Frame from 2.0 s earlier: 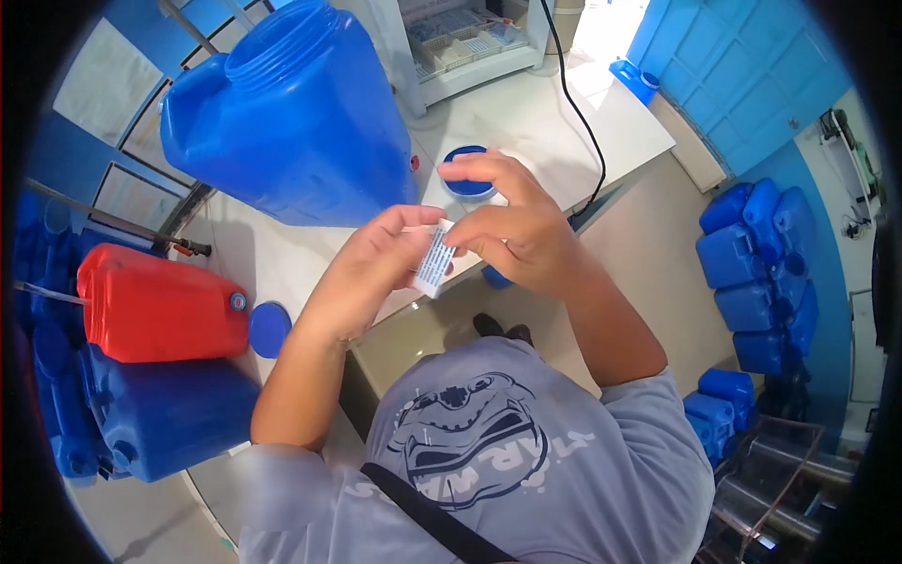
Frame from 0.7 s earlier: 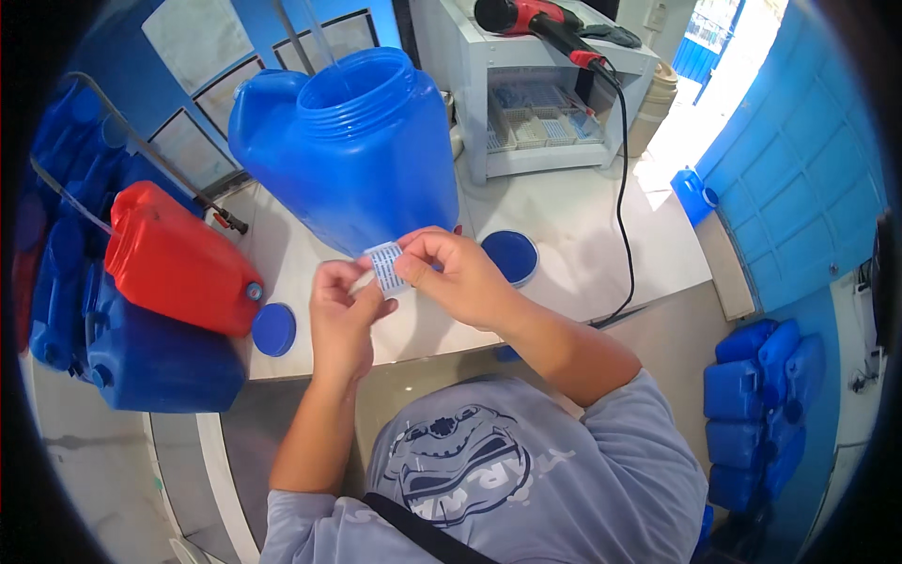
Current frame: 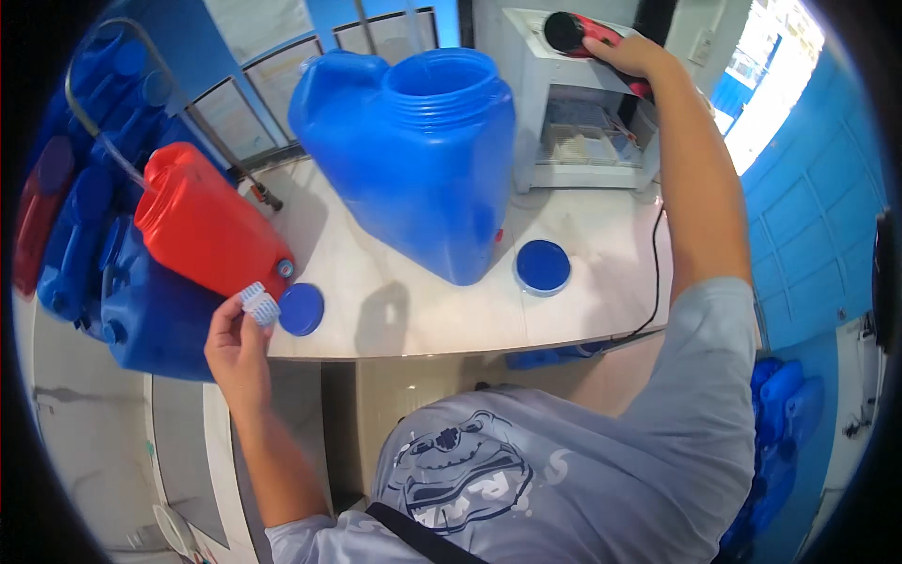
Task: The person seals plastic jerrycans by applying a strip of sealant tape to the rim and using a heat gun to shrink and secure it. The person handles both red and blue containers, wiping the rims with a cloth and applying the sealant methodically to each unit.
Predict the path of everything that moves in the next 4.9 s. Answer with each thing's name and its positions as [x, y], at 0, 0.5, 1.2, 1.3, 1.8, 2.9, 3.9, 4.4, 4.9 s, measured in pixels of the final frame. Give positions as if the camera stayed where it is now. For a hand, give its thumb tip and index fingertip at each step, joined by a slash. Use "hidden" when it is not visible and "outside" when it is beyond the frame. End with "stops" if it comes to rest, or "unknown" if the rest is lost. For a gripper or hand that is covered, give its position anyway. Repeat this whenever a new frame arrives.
small printed shrink seal: [259, 305] [121, 361] [112, 331] [111, 335] [113, 332] hidden hidden hidden hidden
red and black heat gun: [592, 37] outside [215, 288] [215, 305] [209, 335] [763, 297] [638, 77] stops
dark blue capped jerrycan: [162, 321] [162, 321] [162, 321] [162, 321] [162, 321] [162, 321] [156, 325] [168, 349] [173, 325]
left hand: [250, 309]/[249, 293] [117, 367]/[115, 364] [120, 340]/[105, 326] [122, 341]/[102, 322] [127, 345]/[100, 309] [121, 335]/[103, 318] [110, 317]/[100, 304] [99, 323]/[98, 305] [93, 273]/[96, 250]
right hand: [582, 49]/[616, 52] [704, 55]/[667, 32] [253, 402]/[256, 304] [248, 408]/[250, 315] [234, 411]/[228, 340] [662, 480]/[684, 329] [650, 62]/[654, 28] [616, 234]/[622, 199] [583, 245]/[585, 227]

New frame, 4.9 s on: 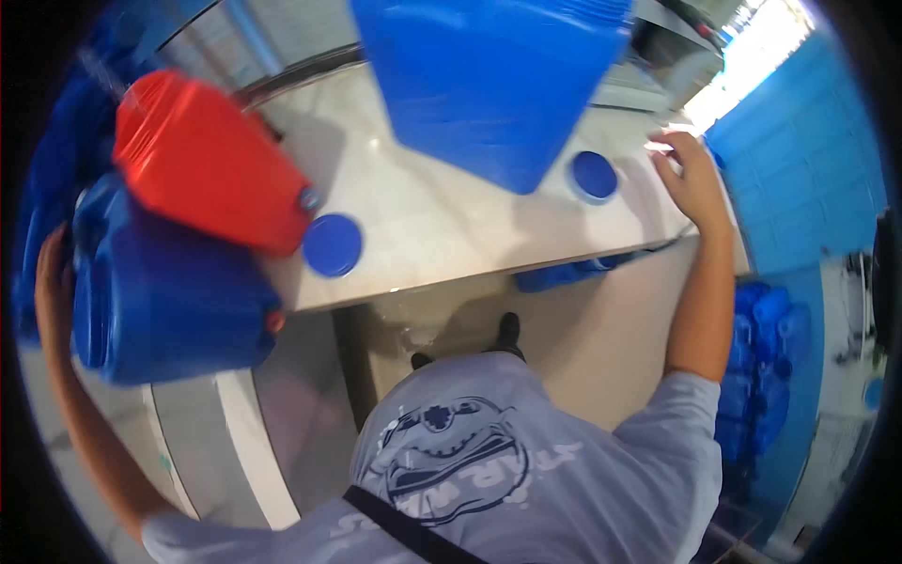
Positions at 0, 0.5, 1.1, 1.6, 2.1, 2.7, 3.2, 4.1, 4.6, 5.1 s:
printed shrink seal sleeve: hidden hidden [662, 56] [636, 205] [612, 190] [410, 237] [283, 338] [278, 316] stops
red and black heat gun: [691, 17] [691, 17] [691, 17] [691, 17] [691, 17] outside outside [363, 291] [352, 280] [445, 275]
right hand: [658, 155]/[657, 139] [626, 79]/[627, 77] [645, 69]/[641, 68] [642, 212]/[632, 200] [616, 206]/[612, 201] outside outside [408, 326]/[400, 313] [390, 317]/[375, 303] [502, 331]/[471, 306]

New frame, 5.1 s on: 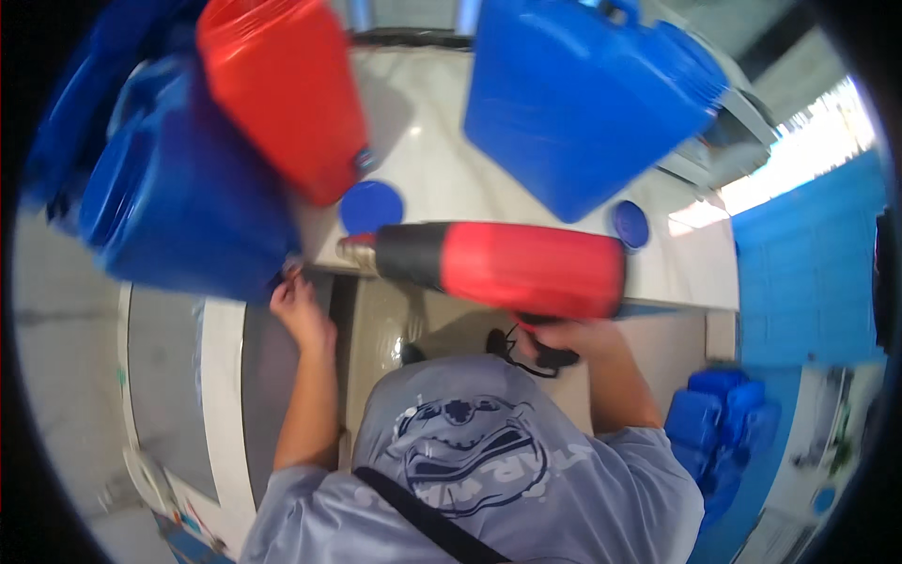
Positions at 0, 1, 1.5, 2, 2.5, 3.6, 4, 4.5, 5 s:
printed shrink seal sleeve: [292, 266] hidden hidden [362, 212] hidden hidden hidden hidden hidden
red and black heat gun: [500, 268] [726, 66] [731, 74] [731, 74] [731, 74] [731, 74] [731, 74] [735, 77] [731, 71]
bright blue open jerrycan: [585, 99] [589, 95] [579, 104] [575, 85] [575, 85] [555, 106] [554, 105] [566, 103] [569, 105]
grey cloth: hidden hidden [768, 118] [768, 118] [768, 118] [768, 118] [768, 118] [756, 108] [745, 99]
left hand: [301, 277]/[290, 283] outside [608, 7]/outside [465, 16]/outside [361, 65]/[329, 54] outside outside outside outside
right hand: [542, 335]/[517, 304] [739, 93]/[747, 88] [611, 81]/[590, 77] [610, 87]/[592, 96] [632, 189]/[626, 174] [599, 82]/[555, 93] [744, 50]/[696, 20] [760, 120]/[762, 114] [736, 106]/[746, 105]

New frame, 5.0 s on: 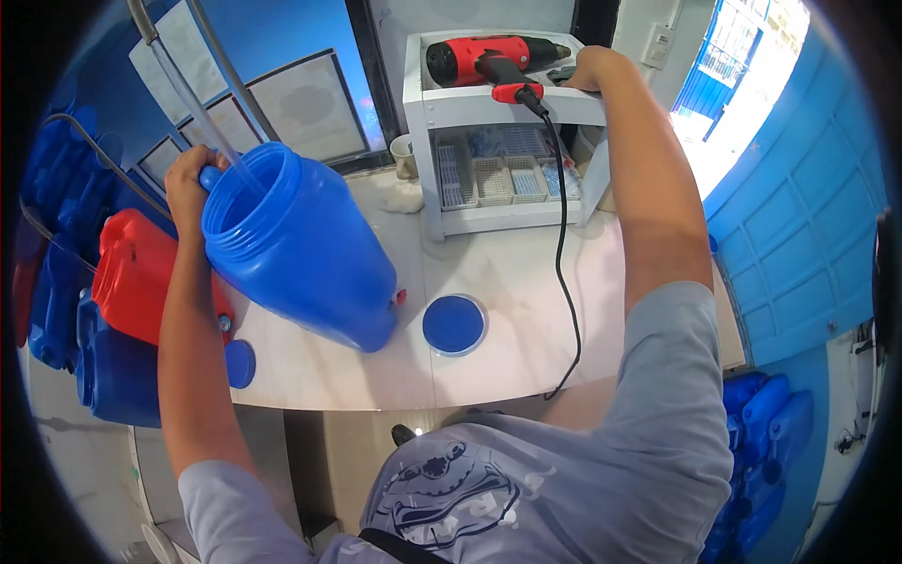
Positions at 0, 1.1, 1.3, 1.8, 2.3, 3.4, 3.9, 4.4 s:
bright blue open jerrycan: [303, 247] [303, 236] [291, 246] [296, 246] [305, 230] [311, 221] [317, 244] [282, 244]
grey cloth: [567, 73] [368, 336] [344, 233] [350, 199] [244, 298] [224, 280] [365, 143] [311, 268]
left hand: [221, 159]/[206, 170] [234, 145]/[215, 163] [229, 151]/[210, 169] [231, 150]/[213, 167] [232, 180]/[238, 143] [228, 138]/[239, 114] [228, 137]/[235, 123] [220, 159]/[228, 151]
right hand: [561, 91]/[585, 78] [372, 342]/[355, 347] [336, 255]/[322, 228] [343, 226]/[356, 185] [277, 333]/[268, 313] [259, 312]/[243, 288] [363, 154]/[369, 143] [313, 269]/[331, 218]

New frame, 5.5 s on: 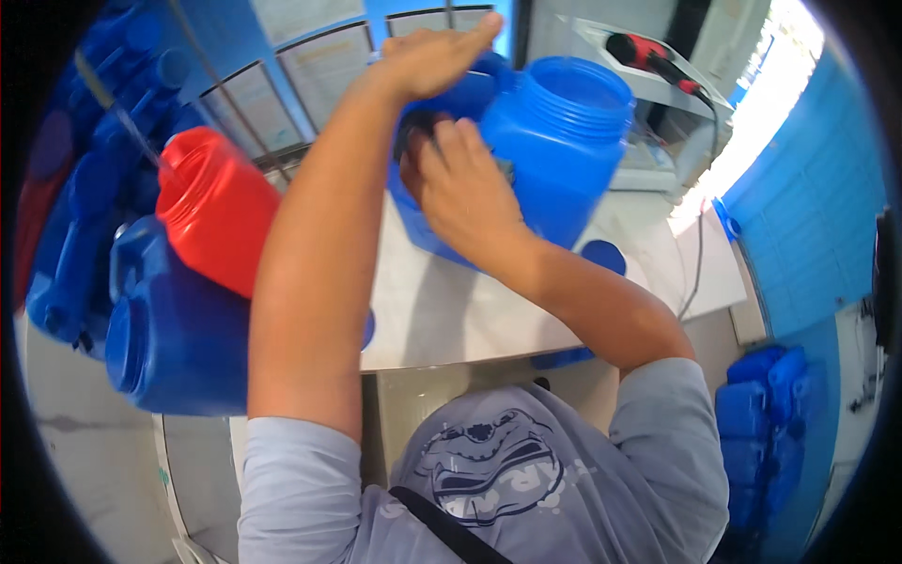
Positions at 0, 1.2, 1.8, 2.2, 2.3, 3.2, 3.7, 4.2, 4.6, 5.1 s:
bright blue open jerrycan: [521, 155] [514, 160] [518, 169] [497, 164] stops
grey cloth: [437, 145] [566, 252] [572, 251] [605, 285] [583, 321] [233, 244] [456, 318] [740, 92] [724, 100] [724, 100]
round blue lid: [366, 329] [366, 329] [359, 325] [355, 323] [346, 323] [354, 317] [354, 317] [425, 304] [469, 297] [469, 295]
left hand: [500, 28]/[474, 47] [480, 40]/[457, 45] [469, 36]/[455, 43] [360, 311]/[332, 301] [385, 334]/[352, 318] [256, 398]/[210, 411] [333, 407]/[310, 396] [446, 328]/[423, 302] [475, 328]/[448, 309] [485, 353]/[464, 337]
right hand: [434, 183]/[424, 154] [557, 255]/[584, 228] [572, 251]/[587, 223] [609, 255]/[588, 260] [584, 278]/[561, 288] [255, 280]/[238, 281] [480, 323]/[456, 315] [749, 68]/[744, 48] [716, 103]/[717, 84] [636, 151]/[635, 148]

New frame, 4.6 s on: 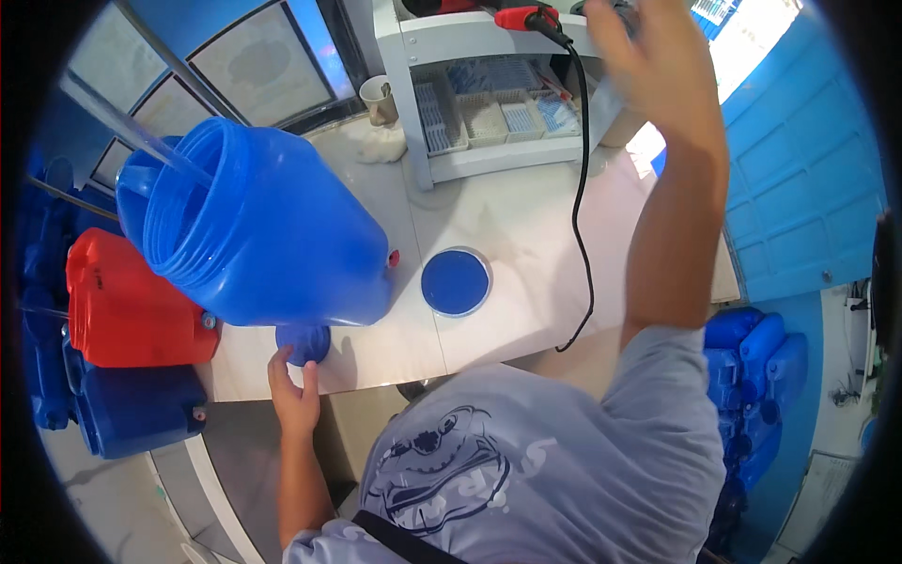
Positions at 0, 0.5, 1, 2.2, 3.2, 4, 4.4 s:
printed shrink seal sleeve: hidden hidden [424, 212] [382, 324] [485, 361] [312, 390] [312, 465]
left hand: [311, 370]/[288, 353] [319, 397]/[303, 380] [345, 382]/[334, 342] [371, 336]/[389, 322] [470, 360]/[472, 346] [307, 397]/[304, 390] [309, 472]/[306, 471]
right hand: [571, 24]/outside [518, 107]/[519, 101] [446, 206]/[440, 200] [394, 389]/[398, 379] [499, 389]/[504, 375] [344, 154]/[341, 146] [328, 168]/[327, 162]

